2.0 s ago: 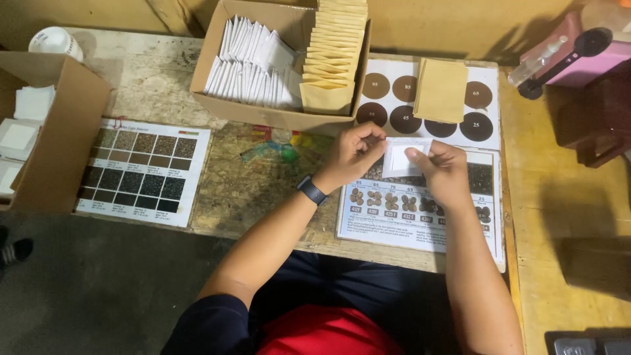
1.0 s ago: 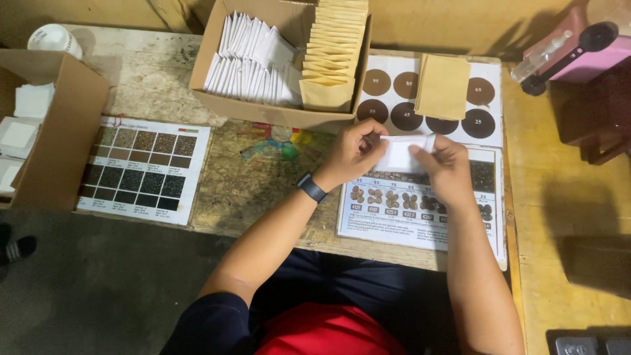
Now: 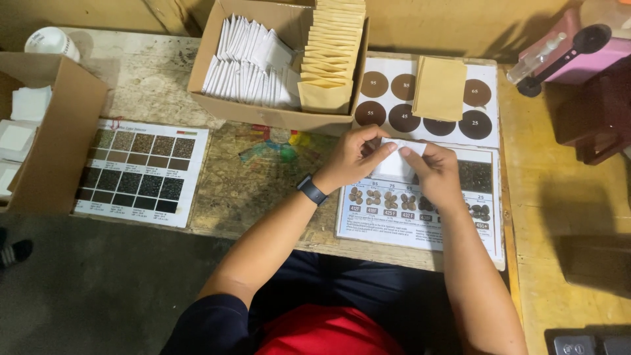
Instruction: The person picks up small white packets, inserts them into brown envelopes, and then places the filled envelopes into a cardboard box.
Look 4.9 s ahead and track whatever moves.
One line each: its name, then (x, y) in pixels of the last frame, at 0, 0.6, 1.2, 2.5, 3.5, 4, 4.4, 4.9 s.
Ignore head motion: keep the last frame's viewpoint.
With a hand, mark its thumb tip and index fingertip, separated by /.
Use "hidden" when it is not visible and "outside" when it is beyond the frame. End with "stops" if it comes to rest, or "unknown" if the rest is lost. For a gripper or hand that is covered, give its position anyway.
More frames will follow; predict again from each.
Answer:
small white packet: (400, 158) (407, 153) (400, 160) (401, 150) (385, 165) (380, 167) (396, 170) (396, 170)
brown paper envelope: (440, 90) (440, 90) (440, 90) (440, 90) (440, 90) (437, 90) (455, 119) (385, 186)
left hand: (395, 144)/(394, 145) (391, 148)/(392, 147) (385, 144)/(388, 140) (393, 141)/(389, 152) (385, 158)/(393, 132) (388, 164)/(396, 141) (393, 163)/(400, 130) (396, 200)/(407, 148)
right hand: (404, 153)/(400, 159) (410, 145)/(404, 154) (404, 153)/(404, 159) (393, 149)/(395, 150) (434, 116)/(434, 109) (437, 121)/(441, 124) (460, 124)/(458, 126) (391, 185)/(388, 191)

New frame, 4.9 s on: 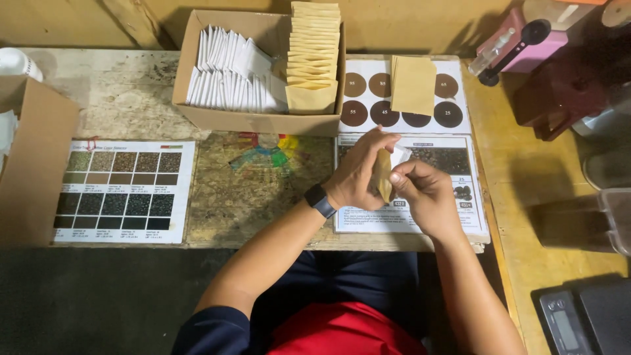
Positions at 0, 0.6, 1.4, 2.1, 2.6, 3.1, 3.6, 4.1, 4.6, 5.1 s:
small white packet: (399, 158) (399, 158) (396, 159) (424, 172) (414, 181) (414, 181) (414, 181) (414, 181) (414, 181) hidden
brown paper envelope: (384, 176) (384, 182) (371, 143) (378, 155) (390, 170) (402, 141) (412, 130) (409, 130) (400, 137) (397, 174)
left hand: (393, 189)/(400, 138) (392, 199)/(404, 146) (377, 164)/(378, 110) (385, 166)/(395, 133) (378, 195)/(410, 133) (403, 174)/(396, 135) (396, 154)/(397, 159) (386, 151)/(386, 163) (389, 162)/(393, 148) (384, 181)/(403, 144)
right hand: (389, 174)/(387, 180) (387, 180)/(389, 180) (383, 176)/(402, 150) (426, 165)/(436, 156) (419, 163)/(429, 158) (406, 159)/(406, 160) (391, 158)/(393, 160) (398, 157)/(397, 159) (405, 158)/(394, 160) (418, 186)/(404, 182)

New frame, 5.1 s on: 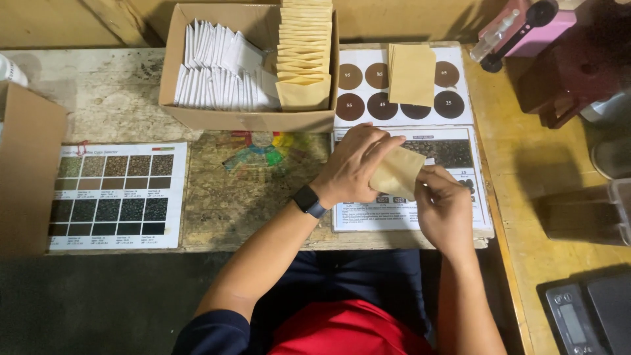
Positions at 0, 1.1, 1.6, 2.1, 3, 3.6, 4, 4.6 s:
small white packet: hidden (421, 177) (431, 182) (434, 200) (441, 190) stops
brown paper envelope: (396, 172) (384, 155) (386, 159) (390, 172) (397, 188) stops
left hand: (384, 178)/(402, 140) (361, 167)/(386, 127) (357, 169)/(389, 132) (360, 182)/(401, 145) (375, 204)/(410, 163) (388, 215)/(410, 169) (390, 216)/(412, 168) (386, 211)/(415, 164)
right hand: (419, 183)/(405, 180) (407, 182)/(445, 177) (433, 179)/(447, 167) (435, 189)/(439, 179) (435, 173)/(446, 166) (428, 183)/(441, 171) (428, 181)/(443, 171) (425, 178)/(441, 173)

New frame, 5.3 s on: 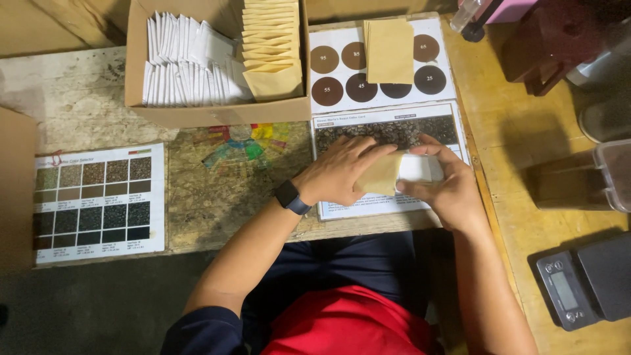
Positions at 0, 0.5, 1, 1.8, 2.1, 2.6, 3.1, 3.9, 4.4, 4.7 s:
small white packet: (417, 171) (414, 170) (412, 169) (407, 171) (407, 174) (406, 190) (410, 186) (376, 189) (370, 179) (363, 177)
brown paper envelope: (379, 174) (376, 172) (375, 169) (375, 171) (376, 174) (377, 178) (382, 144) (355, 143) (341, 133) (336, 131)
left hand: (354, 190)/(393, 149) (357, 189)/(395, 144) (354, 183)/(392, 137) (350, 181)/(397, 140) (347, 182)/(399, 140) (348, 184)/(405, 146) (358, 148)/(371, 99) (370, 159)/(391, 117) (352, 144)/(374, 105) (347, 135)/(368, 99)
right hand: (396, 189)/(411, 153) (396, 185)/(410, 158) (398, 180)/(407, 158) (394, 181)/(408, 159) (391, 184)/(402, 158) (397, 181)/(398, 162) (405, 171)/(408, 155) (371, 171)/(377, 156) (375, 175)/(385, 156) (381, 184)/(366, 163)

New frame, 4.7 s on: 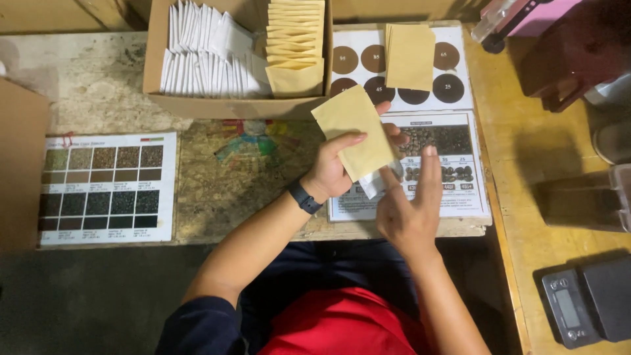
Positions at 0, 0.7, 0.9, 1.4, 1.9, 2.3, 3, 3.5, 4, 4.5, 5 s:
small white packet: (379, 181) (369, 191) (367, 191) (364, 188) (428, 174) (419, 172) (374, 170) (372, 177) (366, 181) (364, 175) (370, 168)
brown paper envelope: (355, 133) (360, 139) (363, 139) (365, 140) (396, 139) (385, 125) (352, 122) (354, 126) (354, 127) (353, 124) (347, 119)
left hand: (366, 138)/(389, 103) (369, 119)/(393, 119) (369, 119)/(388, 123) (374, 119)/(394, 124) (369, 126)/(389, 120) (388, 146)/(386, 133) (360, 125)/(380, 99) (361, 121)/(380, 101) (355, 114)/(373, 112) (356, 112)/(376, 104) (349, 122)/(371, 99)
right hand: (396, 189)/(383, 168) (384, 187)/(363, 159) (381, 186)/(366, 169) (380, 184)/(368, 167) (409, 171)/(408, 171) (424, 166)/(425, 156) (382, 181)/(376, 152) (388, 176)/(385, 162) (388, 179)/(377, 165) (383, 173)/(370, 157) (377, 169)/(372, 152)

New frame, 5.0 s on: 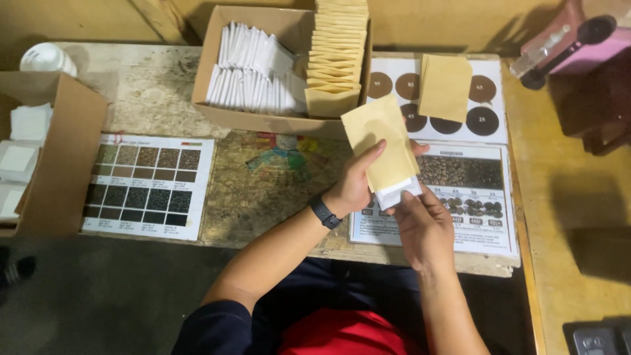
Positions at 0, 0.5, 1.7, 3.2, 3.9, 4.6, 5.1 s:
brown paper envelope: (381, 143) (382, 146) (379, 148) (418, 192) (409, 160) (426, 150) (396, 150)
left hand: (383, 146)/(405, 125) (387, 144)/(415, 139) (378, 149)/(414, 119) (436, 197)/(462, 192) (406, 164)/(411, 150) (396, 146)/(396, 141) (395, 145)/(387, 153)
right hand: (405, 193)/(401, 176) (402, 188)/(400, 183) (395, 186)/(391, 193) (428, 192)/(430, 184) (405, 179)/(412, 175) (447, 164)/(451, 157) (417, 138)/(408, 144)

